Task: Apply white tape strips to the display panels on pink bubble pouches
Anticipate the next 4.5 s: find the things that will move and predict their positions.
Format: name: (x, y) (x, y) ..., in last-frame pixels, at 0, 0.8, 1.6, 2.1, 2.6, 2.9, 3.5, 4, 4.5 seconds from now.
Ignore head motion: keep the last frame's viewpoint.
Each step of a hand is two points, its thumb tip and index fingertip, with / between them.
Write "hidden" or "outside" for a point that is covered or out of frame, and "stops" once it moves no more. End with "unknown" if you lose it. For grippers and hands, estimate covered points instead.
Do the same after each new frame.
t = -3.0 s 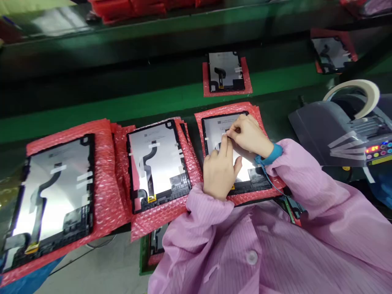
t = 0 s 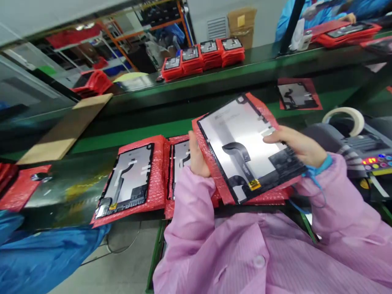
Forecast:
display panel on pink bubble pouch: (250, 147) (253, 164) stops
white tape strip: hidden (387, 188) (286, 170) (240, 162) (236, 162) (236, 163) (237, 158) stops
left hand: (201, 128)/(221, 132) (242, 172)/(247, 166) (239, 164)/(239, 158) (243, 169)/(239, 159) (245, 169)/(239, 163) (245, 169)/(239, 164) (244, 168)/(239, 160) (243, 167)/(238, 164) (244, 173)/(246, 170)
right hand: (261, 136)/(259, 135) (269, 164)/(272, 156) unknown

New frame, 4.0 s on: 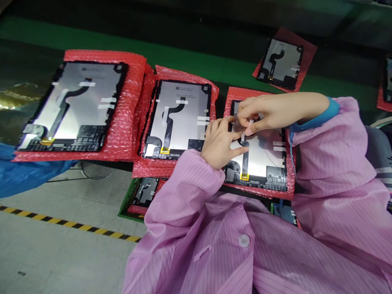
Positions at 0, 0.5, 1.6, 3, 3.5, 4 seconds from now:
display panel on pink bubble pouch: (281, 63) (281, 63) (281, 63) hidden (235, 15) (381, 236)
left hand: (246, 148)/(241, 141) (247, 156)/(249, 153) (257, 168)/(247, 150) (250, 173)/(251, 155) (252, 174)/(252, 156) (265, 179)/(274, 173)
right hand: (241, 135)/(252, 129) (245, 134)/(257, 127) (242, 136)/(244, 128) unknown

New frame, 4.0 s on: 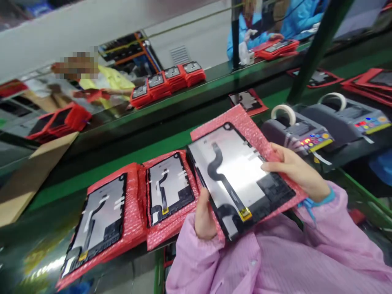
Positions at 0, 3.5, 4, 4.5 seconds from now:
display panel on pink bubble pouch: (239, 176) (224, 169) stops
left hand: (208, 184)/(223, 177) (227, 176)/(225, 164) (228, 172)/(224, 162) (230, 168)/(225, 160)
right hand: (258, 165)/(258, 154) (385, 134)/(381, 147) (363, 124)/(366, 125) (385, 136)/(380, 146)

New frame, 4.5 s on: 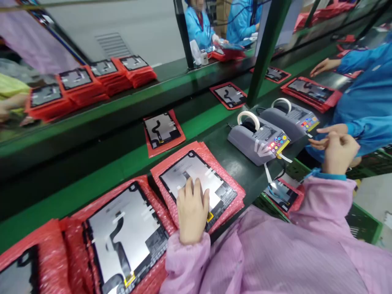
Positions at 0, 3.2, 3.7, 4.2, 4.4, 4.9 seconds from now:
display panel on pink bubble pouch: (230, 95) hidden hidden (354, 202) (339, 209) (330, 208)
right hand: (323, 136)/(318, 142) (241, 168)/(240, 175) (271, 231)/(250, 211) (385, 234)/(367, 217) (376, 225)/(376, 219) (355, 217)/(359, 219)

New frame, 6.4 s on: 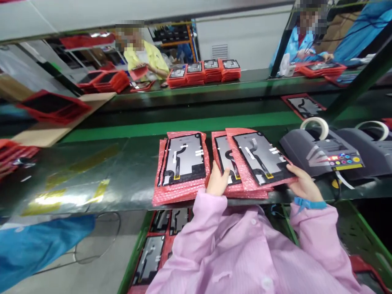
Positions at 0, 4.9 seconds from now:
display panel on pink bubble pouch: (263, 158) (236, 162)
stack of display panels in pink pouches: (236, 166) (343, 241)
right hand: (284, 167)/(285, 164) (368, 244)/(368, 252)

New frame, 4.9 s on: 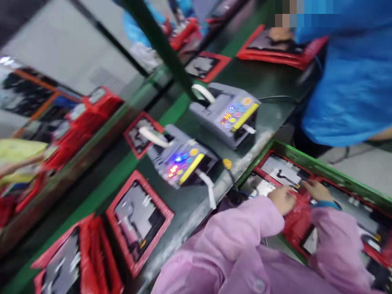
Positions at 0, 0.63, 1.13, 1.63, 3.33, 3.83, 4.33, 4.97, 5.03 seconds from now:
display panel on pink bubble pouch: (143, 135) (143, 135) (138, 140) (133, 144) (123, 208) (138, 212) (142, 212) (137, 214) (137, 214)
white tape strip: hidden hidden hidden hidden (211, 139) (242, 134) (73, 232) (124, 204) (125, 204)
right hand: (299, 172)/(304, 177) (105, 256)/(119, 255) (126, 150)/(144, 141) (123, 143)/(131, 142) (211, 207)/(216, 205) (257, 129)/(257, 139) (133, 223)/(151, 214) (132, 197)/(137, 198) (133, 197)/(138, 198)

